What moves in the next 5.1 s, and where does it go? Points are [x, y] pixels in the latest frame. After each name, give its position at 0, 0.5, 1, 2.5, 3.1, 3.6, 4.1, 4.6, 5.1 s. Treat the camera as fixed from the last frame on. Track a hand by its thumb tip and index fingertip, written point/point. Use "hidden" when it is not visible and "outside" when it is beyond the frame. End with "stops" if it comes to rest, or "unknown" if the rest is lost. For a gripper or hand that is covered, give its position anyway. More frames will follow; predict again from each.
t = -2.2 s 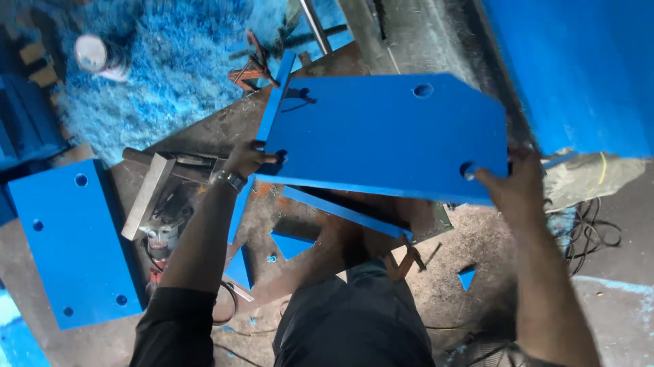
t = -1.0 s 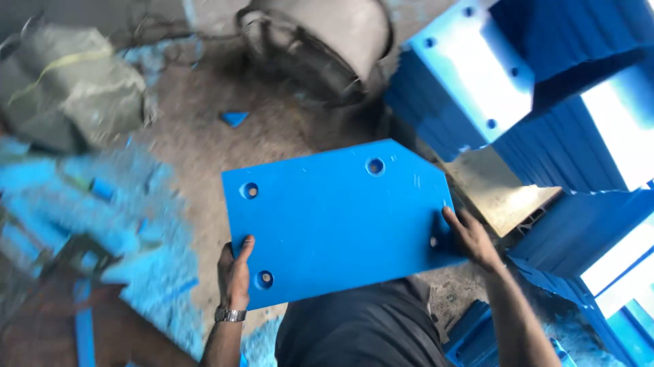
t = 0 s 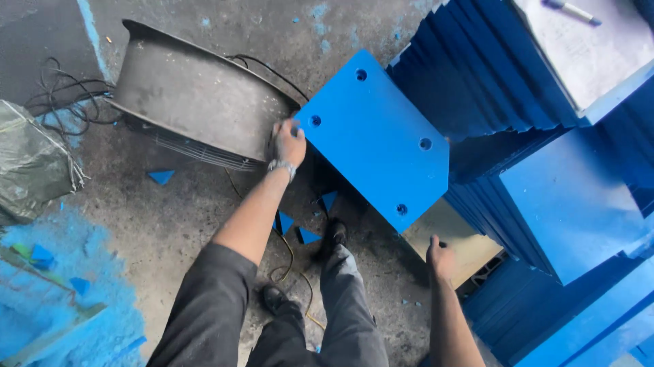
blue plastic plate with cut corners: [374, 141] [318, 95] hidden hidden hidden hidden hidden hidden hidden
left hand: [302, 130]/[297, 121] [284, 310]/[283, 310] outside outside outside outside outside outside outside
right hand: [434, 235]/[435, 244] [331, 225]/[336, 218] [187, 335]/[189, 325] outside outside outside outside outside outside

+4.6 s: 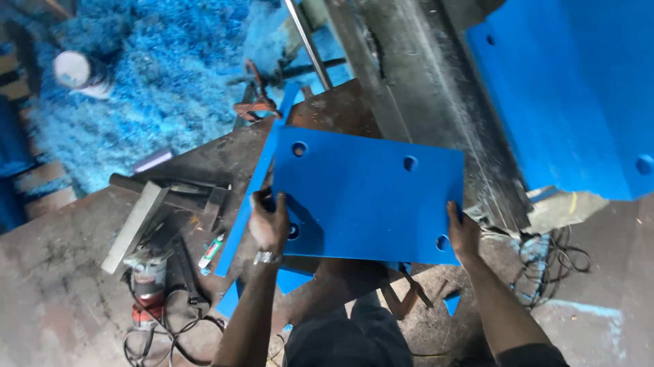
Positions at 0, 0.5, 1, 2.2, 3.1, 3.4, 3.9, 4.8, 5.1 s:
rectangular blue plastic plate with four holes: [368, 197] [381, 165] [381, 160] [375, 143] [385, 138] [379, 135] [375, 135] [368, 139] [363, 131]
left hand: [280, 192]/[266, 189] [301, 148]/[287, 147] [307, 143]/[291, 134] [307, 165]/[305, 167] [313, 159]/[293, 140] [309, 155]/[286, 133] [301, 157]/[281, 142] [300, 155]/[281, 141] [297, 146]/[281, 131]
right hand: [450, 204]/[451, 224] [460, 194]/[455, 213] [456, 196]/[467, 217] [444, 210]/[467, 208] [454, 209]/[470, 216] [445, 204]/[464, 206] [438, 204]/[455, 206] [439, 215]/[458, 220] [442, 216]/[454, 217]

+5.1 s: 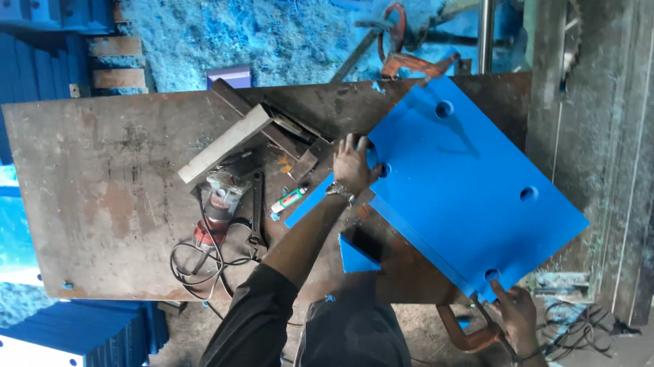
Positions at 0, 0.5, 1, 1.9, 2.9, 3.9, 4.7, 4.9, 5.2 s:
rectangular blue plastic plate with four holes: [472, 186] [481, 182] [469, 200] [463, 198] [459, 199] [469, 194] [465, 183] [609, 218] [609, 218]
rusty metal sliding saw table: [271, 192] [271, 192] [271, 192] [271, 192] [264, 208] [284, 214] [276, 202] outside outside
left hand: [380, 167]/[369, 143] [383, 169]/[372, 141] [378, 203]/[375, 174] [367, 226]/[368, 181] [363, 230]/[365, 186] [370, 221]/[369, 170] [365, 209]/[365, 161] [392, 237]/[391, 199] outside
right hand: [496, 284]/[505, 286] [505, 280]/[513, 287] [603, 354]/[605, 356] [455, 291]/[482, 275] [437, 293]/[471, 277] [439, 275]/[470, 261] [432, 260]/[463, 248] [408, 324]/[424, 309] outside

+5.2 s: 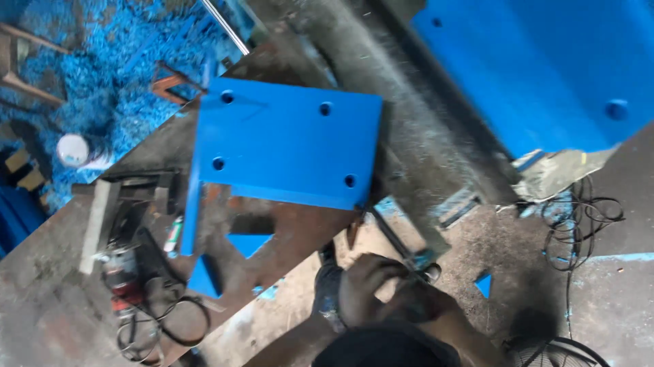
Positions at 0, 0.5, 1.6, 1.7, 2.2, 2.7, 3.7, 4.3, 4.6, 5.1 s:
left hand: [407, 295]/[402, 273] [642, 262]/[634, 244] outside outside outside [604, 43]/[579, 25] outside [584, 286]/[559, 281] [488, 315]/[471, 310] [350, 273]/[338, 269]
right hand: [407, 311]/[409, 292] [560, 274]/[565, 268] outside [652, 101]/[652, 100] [592, 39]/[586, 38] [561, 16]/[537, 35] outside outside/[650, 179] [487, 266]/[481, 253] [351, 215]/[351, 201]

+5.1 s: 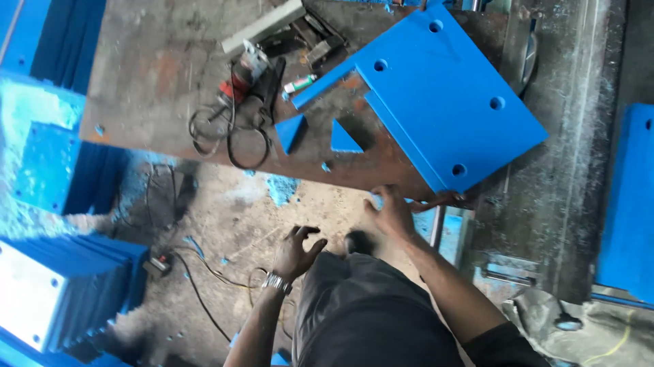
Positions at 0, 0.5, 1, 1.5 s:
rectangular blue plastic plate with four holes: [450, 100] [415, 81] [402, 65] [403, 59]
rusty metal sliding saw table: [286, 76] [286, 76] [247, 36] [249, 31]
left hand: [325, 241]/[317, 231] [328, 127]/[332, 91] [336, 120]/[342, 78] [333, 119]/[338, 76]
right hand: [366, 202]/[375, 191] [384, 183]/[414, 166] [389, 185]/[415, 158] [386, 178]/[411, 154]

